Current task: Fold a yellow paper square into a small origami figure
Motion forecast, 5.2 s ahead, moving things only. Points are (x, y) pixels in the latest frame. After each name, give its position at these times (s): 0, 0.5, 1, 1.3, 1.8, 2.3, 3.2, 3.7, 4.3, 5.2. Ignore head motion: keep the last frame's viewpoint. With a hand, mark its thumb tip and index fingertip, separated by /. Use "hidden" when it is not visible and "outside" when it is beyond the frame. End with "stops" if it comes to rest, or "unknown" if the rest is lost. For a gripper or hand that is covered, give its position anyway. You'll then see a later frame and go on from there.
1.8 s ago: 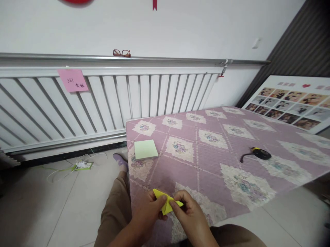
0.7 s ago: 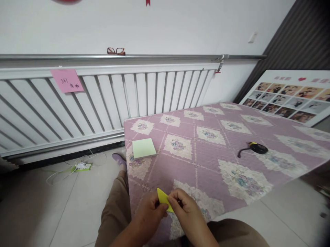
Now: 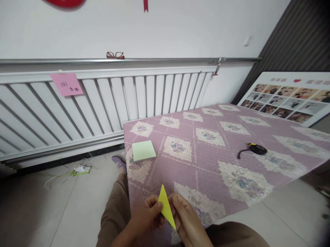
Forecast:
yellow folded paper: (167, 207) (165, 216) (162, 223) (162, 220) (167, 217) (167, 221) (169, 225) (168, 233) (168, 227) (162, 213)
left hand: (164, 201)/(162, 207) (161, 209)/(162, 213) (159, 214)/(163, 217) (160, 213)/(160, 216) (163, 210)/(166, 212) (161, 209)/(165, 196) (167, 235)/(165, 231) (169, 234)/(165, 231) (170, 237)/(168, 238) (158, 218)/(159, 214)
right hand: (171, 195)/(169, 206) (167, 204)/(166, 209) (164, 213)/(164, 215) (162, 207)/(164, 210) (172, 215)/(164, 218) (172, 220)/(169, 222) (173, 227)/(177, 233) (173, 243)/(168, 244) (174, 236)/(167, 236) (171, 228)/(163, 220)

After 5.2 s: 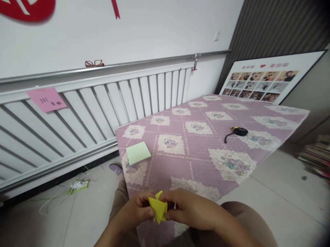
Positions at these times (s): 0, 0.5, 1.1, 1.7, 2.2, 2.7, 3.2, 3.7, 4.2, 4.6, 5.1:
yellow folded paper: (158, 207) (154, 198) (158, 198) (157, 198) (159, 198) (159, 197) (159, 197) (160, 203) (161, 199) (159, 196) (158, 196)
left hand: (154, 213)/(157, 210) (151, 197)/(157, 193) (156, 198)/(161, 192) (155, 196)/(162, 185) (156, 194)/(165, 184) (156, 194)/(162, 190) (157, 192)/(163, 190) (156, 203)/(164, 194) (161, 205)/(163, 206) (158, 200)/(156, 204) (156, 198)/(153, 191)
right hand: (168, 219)/(160, 214) (163, 203)/(155, 197) (165, 204)/(160, 203) (161, 206)/(161, 202) (163, 207)/(162, 203) (162, 209)/(161, 203) (162, 210)/(157, 202) (163, 215)/(161, 209) (166, 201)/(166, 205) (164, 202)/(168, 205) (161, 194)/(166, 193)

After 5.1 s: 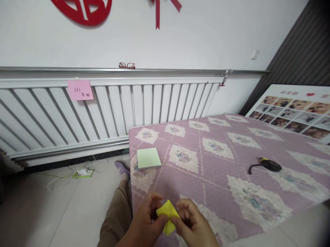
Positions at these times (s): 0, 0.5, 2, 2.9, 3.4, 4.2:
yellow folded paper: (168, 215) (166, 216) (170, 223) (170, 222) (169, 216) (169, 219)
left hand: (165, 216)/(162, 206) (171, 222)/(167, 219) (169, 232)/(171, 232) (173, 230)/(171, 226) (169, 220)/(167, 205) (162, 219)/(161, 215)
right hand: (171, 213)/(176, 214) (170, 213)/(176, 224) (172, 207)/(174, 222) (172, 207)/(174, 218) (172, 214)/(176, 216) (174, 219)/(177, 221)

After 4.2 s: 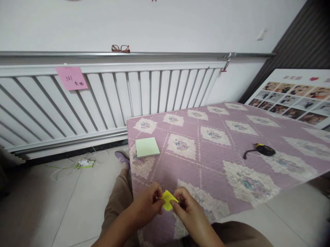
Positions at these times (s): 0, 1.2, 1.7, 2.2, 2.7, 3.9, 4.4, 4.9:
yellow folded paper: (168, 200) (166, 206) (166, 206) (166, 207) (167, 207) (167, 206) (167, 204) (168, 207)
left hand: (161, 201)/(161, 198) (161, 204)/(161, 203) (164, 203)/(162, 203) (161, 202)/(161, 206) (161, 209)/(161, 212) (161, 220)/(165, 210) (163, 225)/(165, 211) (159, 217)/(161, 206)
right hand: (173, 200)/(175, 202) (174, 206)/(171, 208) (171, 203)/(172, 206) (173, 206)/(171, 208) (173, 210)/(172, 215) (177, 215)/(170, 208) (169, 226)/(164, 211) (170, 227)/(168, 215)

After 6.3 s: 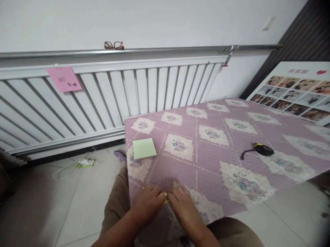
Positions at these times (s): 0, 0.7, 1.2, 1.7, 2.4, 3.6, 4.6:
yellow folded paper: (166, 198) (164, 206) (163, 204) (163, 204) (166, 205) (163, 204) (164, 207)
left hand: (161, 198)/(161, 201) (156, 206)/(156, 210) (156, 203)/(155, 206) (157, 203)/(155, 205) (163, 212)/(164, 208) (150, 216)/(158, 208) (157, 207)/(159, 208)
right hand: (168, 197)/(168, 201) (171, 210)/(170, 213) (169, 204)/(170, 209) (169, 204)/(170, 211) (173, 204)/(170, 204) (170, 226)/(167, 210) (167, 213)/(167, 211)

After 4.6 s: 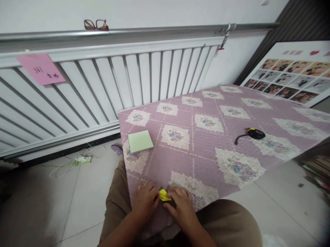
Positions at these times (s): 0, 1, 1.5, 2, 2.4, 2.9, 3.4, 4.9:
yellow folded paper: (164, 196) (163, 197) (162, 196) (162, 196) (162, 190) (162, 189) (161, 183) (169, 196)
left hand: (157, 196)/(159, 197) (157, 193)/(158, 196) (156, 193)/(158, 196) (158, 198)/(157, 195) (157, 191)/(158, 192) (159, 195)/(161, 193) (158, 185)/(162, 182) (166, 194)/(167, 184)
right hand: (167, 200)/(167, 199) (169, 197)/(167, 198) (168, 195)/(166, 196) (166, 195)/(165, 196) (167, 190)/(166, 193) (166, 189)/(166, 191) (167, 186)/(167, 189) (165, 189)/(171, 190)

